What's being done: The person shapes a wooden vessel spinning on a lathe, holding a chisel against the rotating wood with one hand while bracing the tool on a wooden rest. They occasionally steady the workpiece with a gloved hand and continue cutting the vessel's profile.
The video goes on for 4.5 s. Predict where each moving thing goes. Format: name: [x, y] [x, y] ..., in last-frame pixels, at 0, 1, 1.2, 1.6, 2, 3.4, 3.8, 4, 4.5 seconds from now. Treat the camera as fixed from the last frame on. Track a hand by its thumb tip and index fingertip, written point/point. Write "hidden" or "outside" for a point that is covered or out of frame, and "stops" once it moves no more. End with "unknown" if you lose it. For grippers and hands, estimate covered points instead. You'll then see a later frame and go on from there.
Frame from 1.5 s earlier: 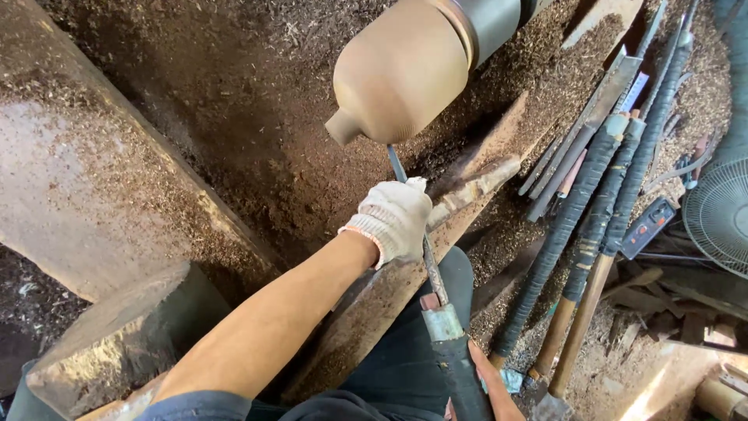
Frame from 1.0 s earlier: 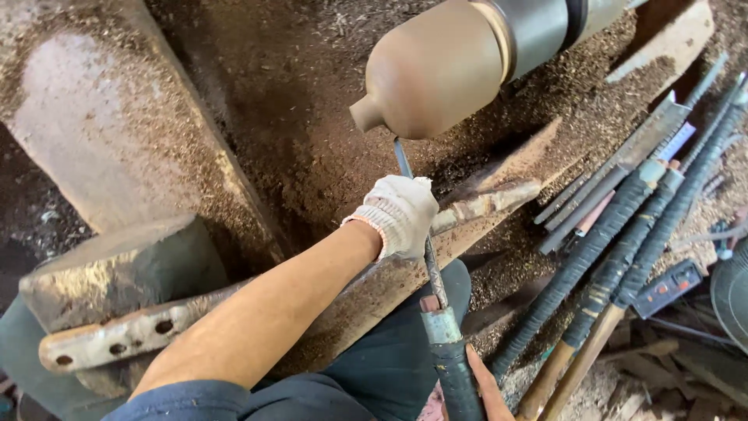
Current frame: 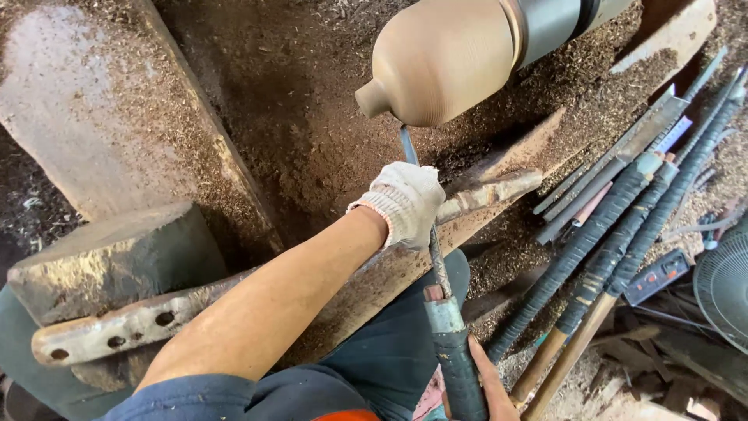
long chisel with black-wrapped handle: [444, 315] [450, 309] [452, 306] [443, 311] [423, 313] [438, 308] [434, 305] [428, 304] [437, 306]
left hand: [414, 237]/[415, 214] [416, 235]/[413, 212] [415, 235]/[413, 213] [410, 245]/[405, 217] [402, 240]/[405, 213] [405, 236]/[405, 210] [398, 235]/[399, 210] [394, 235]/[394, 210] [405, 237]/[408, 208]
right hand: [463, 382]/[471, 343] [455, 382]/[480, 331] [463, 384]/[485, 327] [446, 408]/[470, 340] [414, 417]/[441, 354] [463, 356]/[453, 358] [462, 366]/[460, 335] [440, 393]/[456, 335] [444, 397]/[463, 344]

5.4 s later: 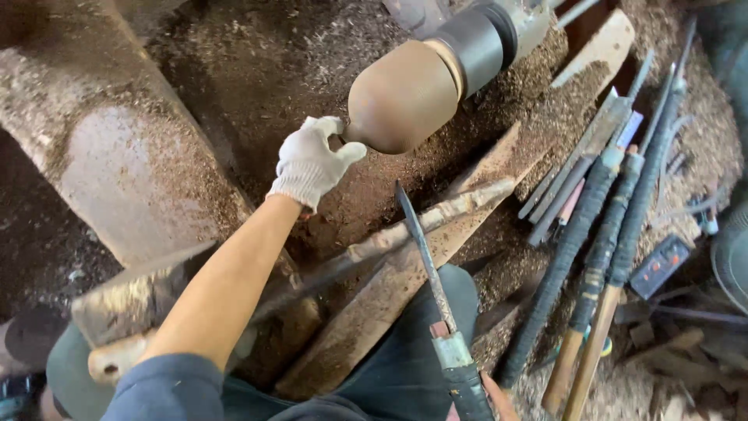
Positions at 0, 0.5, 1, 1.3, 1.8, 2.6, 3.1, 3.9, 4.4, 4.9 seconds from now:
long chisel with black-wrapped handle: [451, 350] [466, 331] [483, 309] [494, 296] [521, 256] [500, 274] [495, 274] [501, 271] [489, 276] [522, 257]
left hand: [364, 151]/[340, 128] [380, 158]/[349, 118] [425, 144]/[401, 87] [453, 215]/[477, 181] [444, 193]/[445, 178] [442, 192]/[442, 178] [443, 189]/[442, 179] [441, 189]/[438, 184] stops

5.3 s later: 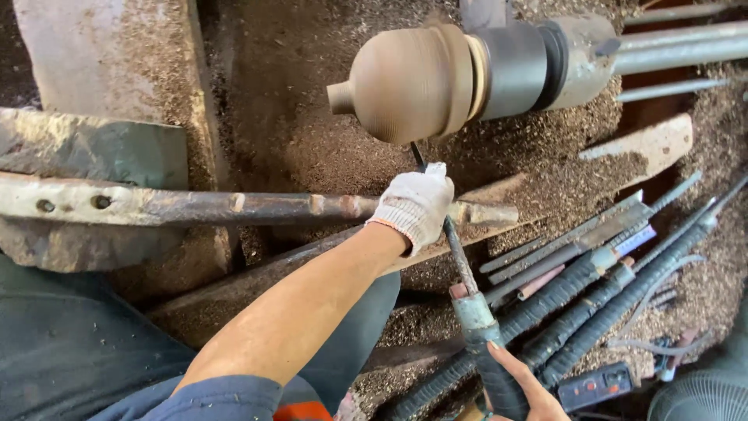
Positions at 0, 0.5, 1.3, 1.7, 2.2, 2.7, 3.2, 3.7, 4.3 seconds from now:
long chisel with black-wrapped handle: [472, 311] [446, 314] outside outside [523, 369] [458, 313] [497, 312] [506, 298] [490, 302]
wooden tool rest bar with holes: [245, 207] [245, 207] [281, 189] [291, 201] [291, 201] [258, 152] [281, 215] stops
left hand: [431, 212]/[431, 199] [438, 213]/[447, 201] [384, 211]/[372, 184] [404, 190]/[388, 133] [454, 136]/[445, 30] [217, 167]/[197, 154] [427, 195]/[475, 182] [453, 190]/[450, 182] [454, 200]/[454, 187]
right hand: [491, 414]/[495, 356] [437, 420]/[457, 358] outside outside outside/[516, 381] [483, 343]/[482, 314] [505, 401]/[516, 313] [520, 388]/[515, 295] [494, 399]/[500, 306]

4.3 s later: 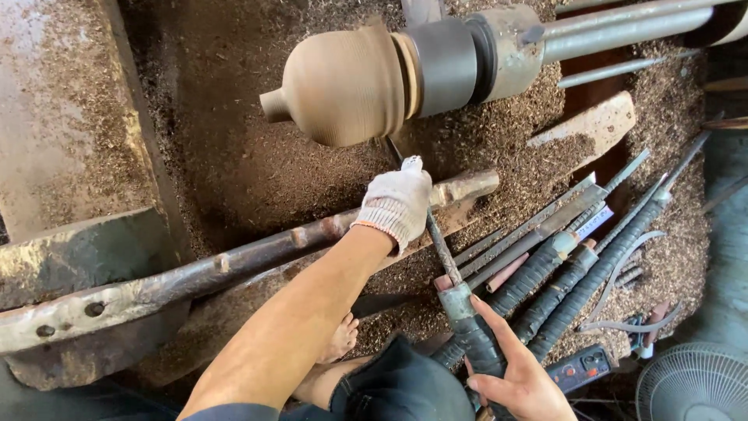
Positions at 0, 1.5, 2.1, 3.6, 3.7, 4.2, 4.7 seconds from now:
long chisel with black-wrapped handle: [457, 301] [457, 301] [457, 295] [451, 302] [448, 302] [478, 288] [472, 283]
right hand: [470, 391]/[468, 302] [474, 385]/[471, 302] [475, 376]/[475, 295] [461, 380]/[467, 305] [462, 376]/[469, 302] [511, 364]/[495, 289] [498, 362]/[487, 286]

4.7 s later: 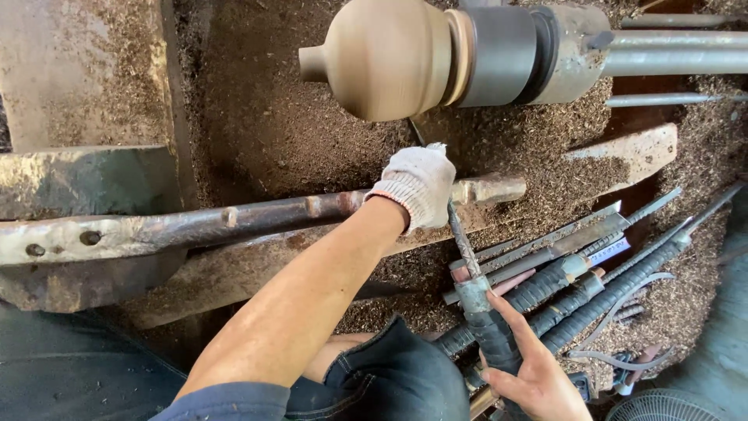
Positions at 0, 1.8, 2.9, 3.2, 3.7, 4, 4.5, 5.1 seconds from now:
long chisel with black-wrapped handle: [475, 294] [459, 330] [489, 298] [484, 303] [472, 305] [464, 304] [454, 303] [488, 293]
left hand: [433, 206]/[427, 193] [432, 130]/[442, 27] [434, 216]/[419, 198] [432, 211]/[420, 195] [431, 213]/[422, 185] [429, 215]/[419, 192] [429, 215]/[422, 195] [441, 210]/[428, 196]
right hand: [485, 378]/[488, 299] [449, 418]/[472, 347] [507, 376]/[504, 295] [495, 382]/[504, 304] [481, 393]/[494, 312] [470, 385]/[486, 307] [453, 388]/[474, 306] [504, 372]/[509, 293]

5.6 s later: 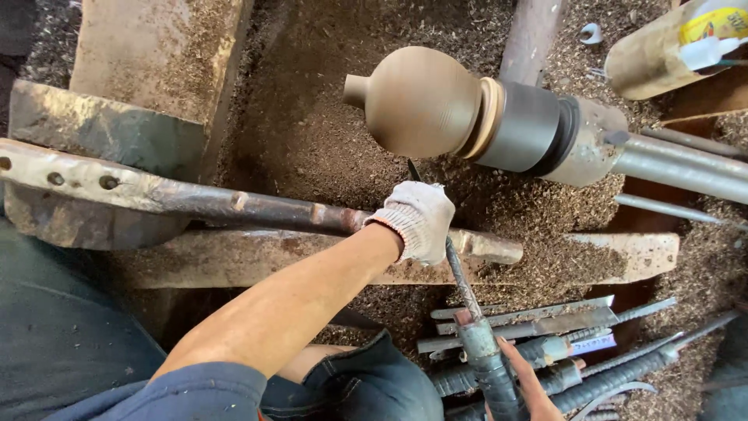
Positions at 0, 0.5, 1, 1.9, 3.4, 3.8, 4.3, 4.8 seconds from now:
long chisel with black-wrapped handle: [477, 338] [461, 337] [444, 337] [451, 338] [453, 332] [467, 333] [455, 334] [439, 333]
right hand: [486, 406]/[499, 339] [459, 415]/[486, 343] outside/[463, 350] outside/[465, 348] outside/[473, 351] [476, 419]/[488, 348] outside/[472, 347] outside/[451, 347]

